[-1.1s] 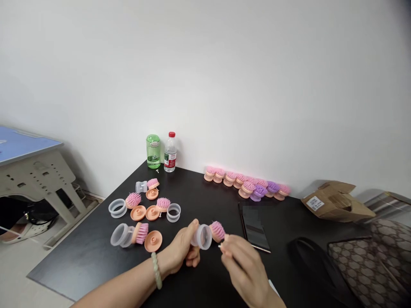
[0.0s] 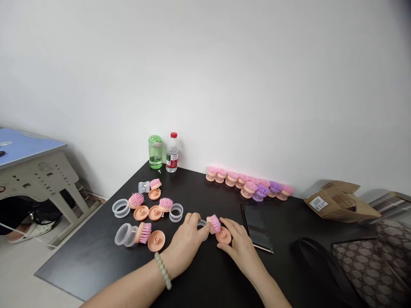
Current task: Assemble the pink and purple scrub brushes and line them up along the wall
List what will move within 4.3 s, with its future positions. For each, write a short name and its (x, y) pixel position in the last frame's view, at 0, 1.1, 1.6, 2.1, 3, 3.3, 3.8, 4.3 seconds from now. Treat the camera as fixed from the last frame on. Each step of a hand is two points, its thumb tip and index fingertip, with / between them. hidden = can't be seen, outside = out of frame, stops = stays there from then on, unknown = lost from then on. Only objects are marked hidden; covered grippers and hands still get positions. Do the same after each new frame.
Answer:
clear plastic brush reservoir: (202, 225) (184, 202) (190, 197) stops
peach round cap: (223, 236) (182, 196) stops
pink bristle brush head: (214, 224) (172, 184) stops
assembled pink scrub brush: (249, 190) (249, 190) (248, 188) (242, 191) (214, 228) (214, 234) stops
left hand: (194, 231)/(212, 223) (192, 222)/(198, 211) (199, 232)/(201, 215) (212, 246)/(211, 217) (213, 243)/(211, 224) (215, 243)/(213, 229) (213, 246)/(208, 233) (211, 242)/(208, 231)
right hand: (222, 239)/(219, 219) (193, 188)/(189, 183) (241, 192)/(240, 186) (246, 192)/(243, 182) (212, 233)/(217, 212) (214, 231)/(214, 225) (213, 240)/(212, 220) (212, 245)/(214, 217)

